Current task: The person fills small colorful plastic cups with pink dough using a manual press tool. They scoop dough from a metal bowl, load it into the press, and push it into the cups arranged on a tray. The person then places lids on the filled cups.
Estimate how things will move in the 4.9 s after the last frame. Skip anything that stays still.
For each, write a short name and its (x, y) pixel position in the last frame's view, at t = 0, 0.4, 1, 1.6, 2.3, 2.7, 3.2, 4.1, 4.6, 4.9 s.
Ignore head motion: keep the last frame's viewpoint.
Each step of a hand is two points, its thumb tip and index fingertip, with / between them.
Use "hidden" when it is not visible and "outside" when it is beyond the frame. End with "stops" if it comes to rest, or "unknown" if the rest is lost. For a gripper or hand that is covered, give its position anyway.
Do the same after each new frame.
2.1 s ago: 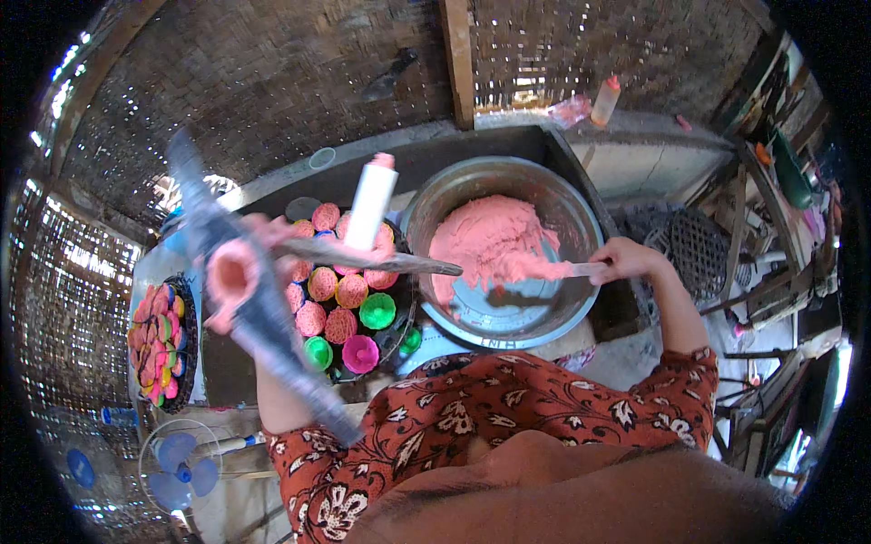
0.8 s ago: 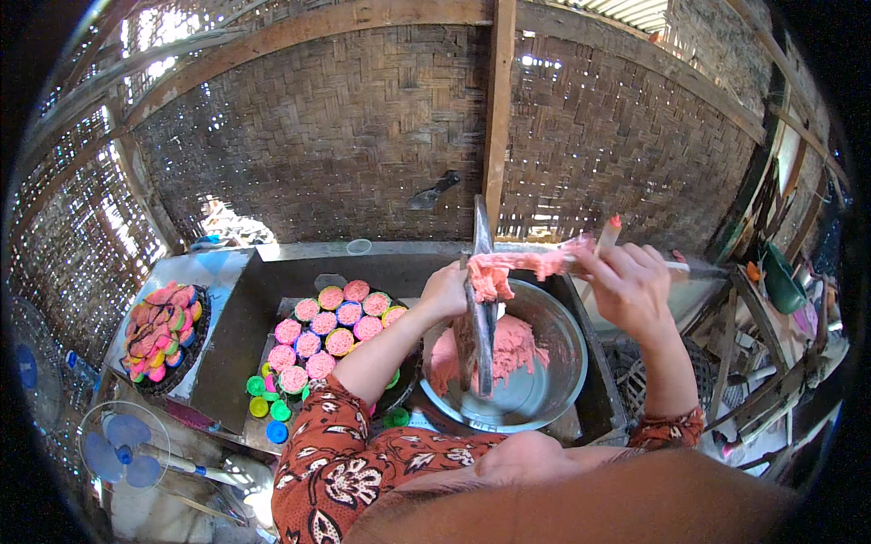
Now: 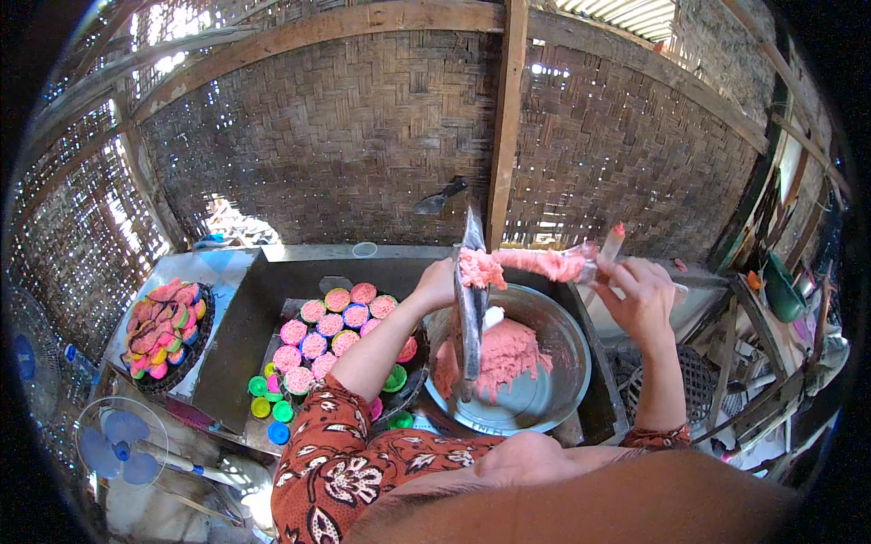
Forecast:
dark wooden press handle with metal barrel: (471, 275) (472, 273) (489, 284) (464, 258) (484, 266) (442, 259) (399, 251) (373, 240) (435, 314) (490, 360)
wooden press handle with white plunger: (464, 333) (479, 339) (478, 340) (478, 327) (490, 344) (461, 345) (444, 327) (443, 321) (501, 310) (508, 301)
flat dough spatula: (578, 269) (566, 282) (557, 289) (522, 296) (542, 283) (498, 322) (544, 309) (505, 377) (515, 369) (514, 370)
left hand: (480, 286)/(478, 270) (480, 285)/(478, 272) (497, 299)/(494, 277) (473, 269)/(469, 261) (492, 282)/(491, 273) (456, 277)/(458, 275) (403, 268)/(415, 265) (386, 265)/(395, 258) (474, 321)/(463, 299) (487, 356)/(491, 329)
right hand: (595, 287)/(599, 267) (583, 297)/(590, 279) (538, 303)/(537, 285) (539, 316)/(546, 309) (546, 301)/(555, 292) (520, 333)/(527, 323) (552, 332)/(552, 327) (517, 398)/(520, 389) (527, 385)/(525, 387) (524, 383)/(519, 386)

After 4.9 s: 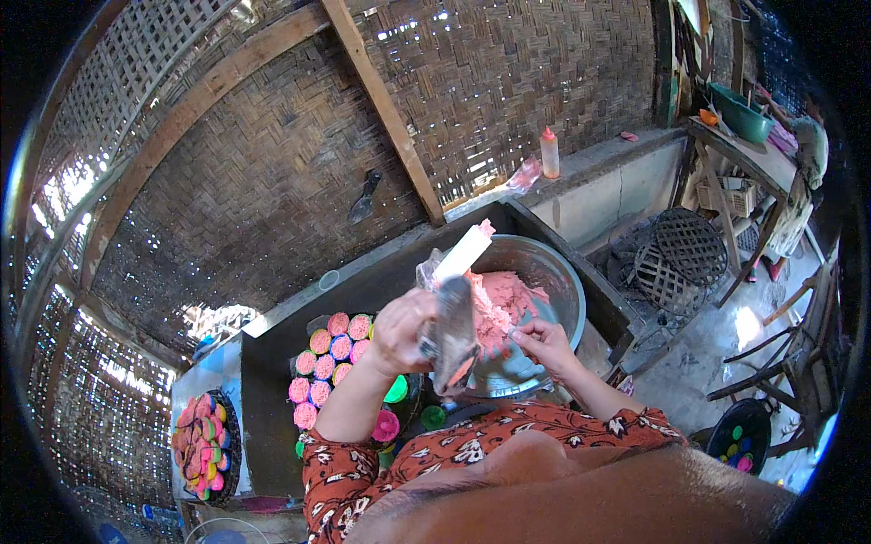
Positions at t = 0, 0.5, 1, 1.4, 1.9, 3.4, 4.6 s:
dark wooden press handle with metal barrel: (453, 340) (453, 332) (235, 337) (259, 369) (346, 371) (367, 407) (314, 429)
wooden press handle with white plunger: (441, 276) (423, 265) (371, 336) (402, 362) (429, 337) (379, 351) (303, 397)
flat dough spatula: (504, 324) (486, 317) (514, 329) (556, 348) hidden hidden hidden
left hand: (448, 337)/(439, 310) (444, 318)/(436, 311) (287, 349)/(271, 327) (278, 337)/(262, 284) (390, 375)/(380, 349) (266, 440)/(245, 356) (229, 424)/(234, 397)
right hand: (515, 335)/(514, 338) (505, 328)/(506, 334) (488, 295)/(441, 320) (464, 333)/(420, 381) (433, 385)/(428, 286) (404, 380)/(400, 387) (343, 386)/(380, 393)

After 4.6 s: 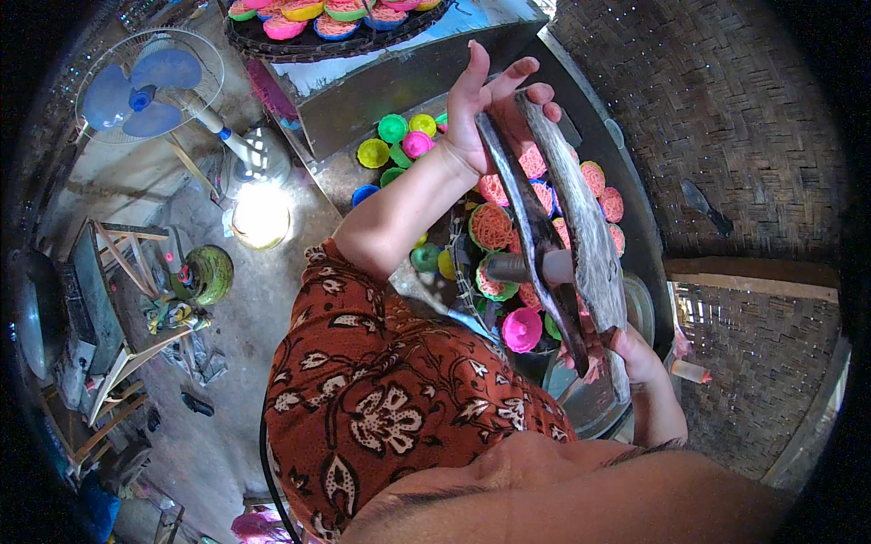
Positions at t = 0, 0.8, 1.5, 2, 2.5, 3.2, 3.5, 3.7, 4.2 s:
dark wooden press handle with metal barrel: (533, 265) (550, 269) (602, 317) (570, 340) (573, 333) (557, 347) (547, 334) (559, 304) (675, 385)
wooden press handle with white plunger: (593, 258) (594, 266) (654, 328) (610, 342) (601, 334) (588, 345) (578, 339) (591, 310) (700, 388)
left hand: (460, 46)/(533, 66) (491, 56)/(546, 88) (600, 8)/(705, 80) (579, 139)/(613, 179) (573, 131)/(595, 170) (572, 146)/(584, 192) (563, 114)/(601, 167) (574, 109)/(634, 158) (668, 354)/(669, 347)
right hand: (620, 341)/(570, 319) (607, 349)/(583, 306) (663, 385)/(602, 340) (629, 380)/(582, 392) (618, 375)/(586, 391) (597, 393)/(576, 389) (574, 386)/(555, 379) (589, 386)/(568, 362) (680, 409)/(702, 379)

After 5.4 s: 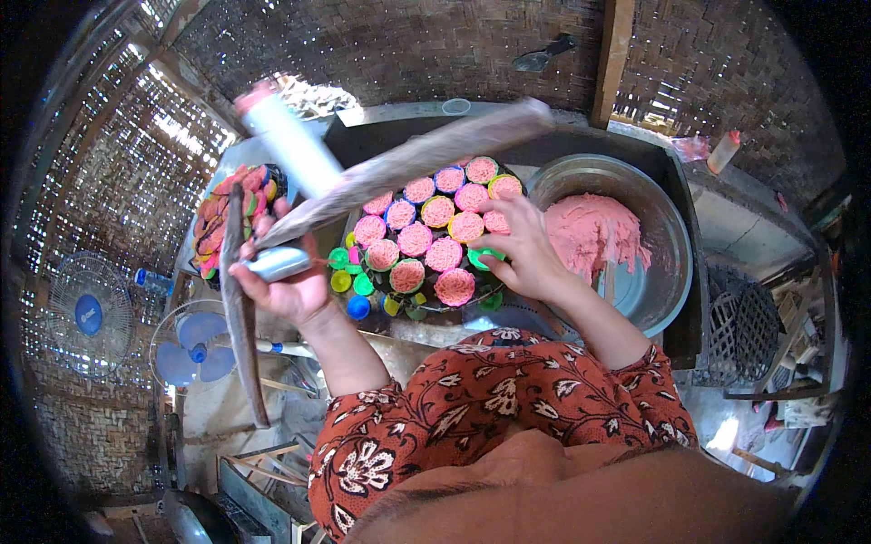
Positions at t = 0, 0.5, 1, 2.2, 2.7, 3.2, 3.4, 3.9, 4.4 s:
dark wooden press handle with metal barrel: (240, 279) (225, 320) (230, 318) (233, 322) (238, 289) (231, 302) (229, 299) (231, 307) (224, 281)
wooden press handle with white plunger: (340, 190) (267, 233) (278, 231) (276, 239) (288, 213) (266, 222) (269, 221) (264, 230) (303, 228)
flat dough spatula: (610, 272) (610, 272) (610, 272) (610, 272) (623, 276) (627, 264) (631, 253) (593, 270) (652, 292)
left hand: (229, 273)/(244, 255) (210, 316)/(221, 303) (217, 313)/(227, 302) (219, 314)/(230, 299) (223, 285)/(238, 272) (211, 298)/(226, 285) (208, 297)/(224, 282) (211, 303)/(226, 288) (213, 276)/(226, 254)
right hand: (487, 261)/(478, 240) (485, 280)/(488, 278) (478, 272)/(480, 264) (601, 268)/(608, 235) (611, 288)/(628, 272) (616, 287)/(612, 270) (614, 273)/(610, 261) (591, 297)/(584, 284) (628, 313)/(626, 306)

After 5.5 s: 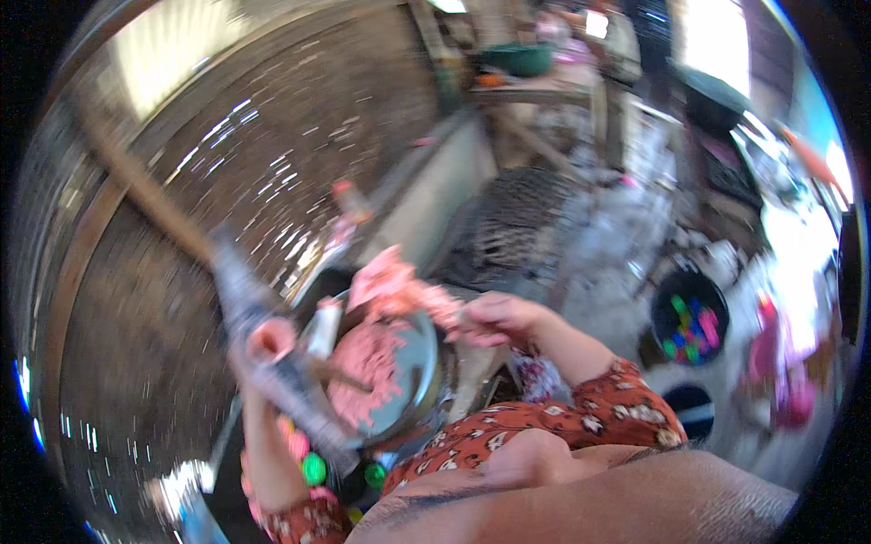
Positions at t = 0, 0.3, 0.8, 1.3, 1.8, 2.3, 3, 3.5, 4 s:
dark wooden press handle with metal barrel: (272, 343) (328, 339) (311, 331) (291, 335) (310, 330) (268, 339) (292, 326) (252, 324) (275, 317)
wooden press handle with white plunger: (320, 363) (338, 400) (333, 388) (319, 391) (324, 388) (326, 382) (325, 382) (325, 362) (337, 355)
flat dough spatula: (442, 307) (425, 306) (349, 283) (340, 273) (349, 290) (342, 279) (332, 274) (297, 251) (303, 275)
left hand: (272, 330)/(282, 335) (341, 347)/(324, 319) (321, 333)/(303, 322) (301, 334)/(287, 325) (315, 329)/(298, 320) (285, 335)/(285, 327) (303, 327)/(284, 318) (282, 323)/(261, 310) (268, 316)/(270, 311)
right hand: (470, 311)/(452, 340) (444, 298)/(444, 319) (336, 321)/(319, 308) (356, 268)/(340, 262) (335, 322)/(328, 315) (359, 282)/(359, 259) (316, 319)/(316, 306) (324, 261)/(327, 250) (317, 289)/(322, 275)

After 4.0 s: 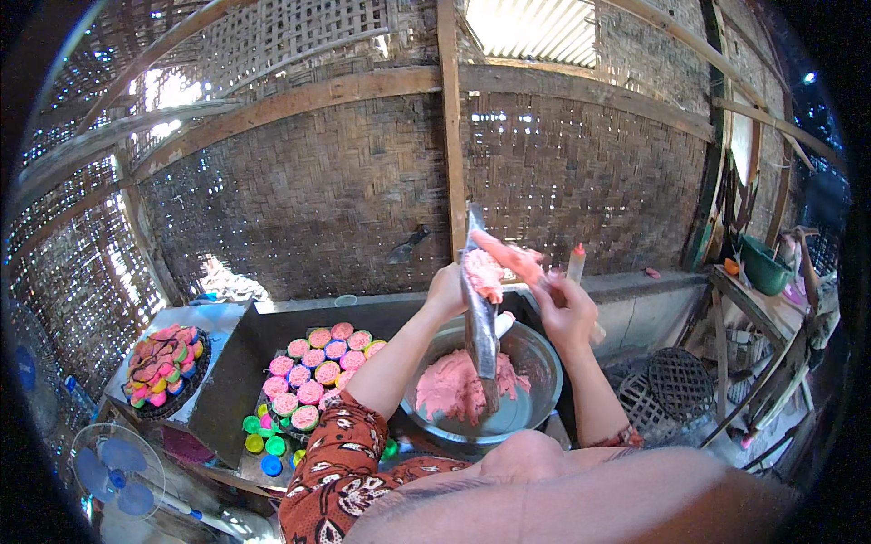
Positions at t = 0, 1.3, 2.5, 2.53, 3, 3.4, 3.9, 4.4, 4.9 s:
dark wooden press handle with metal barrel: (478, 282) (392, 284) (331, 368) (333, 368) (347, 375) (308, 403) (229, 410) (246, 407) (331, 362)
wooden press handle with white plunger: (487, 350) (418, 359) (387, 323) (386, 325) (360, 339) (314, 397) (194, 410) (211, 411) (368, 335)
flat dough spatula: (538, 276) (477, 315) (429, 386) stops
left hand: (475, 276)/(478, 275) (405, 280)/(407, 269) (343, 380)/(338, 362) (342, 379)/(338, 362) (361, 385)/(348, 365) (315, 400)/(318, 378) (216, 407)/(246, 399) (243, 412)/(260, 397) (308, 360)/(318, 308)
right hand: (537, 294)/(548, 290) (487, 321)/(497, 315) (380, 357)/(393, 284) (379, 364)/(388, 286) (370, 404)/(346, 338) (358, 372)/(349, 332) (403, 415)/(394, 409) (404, 408)/(390, 399) (408, 355)/(385, 395)

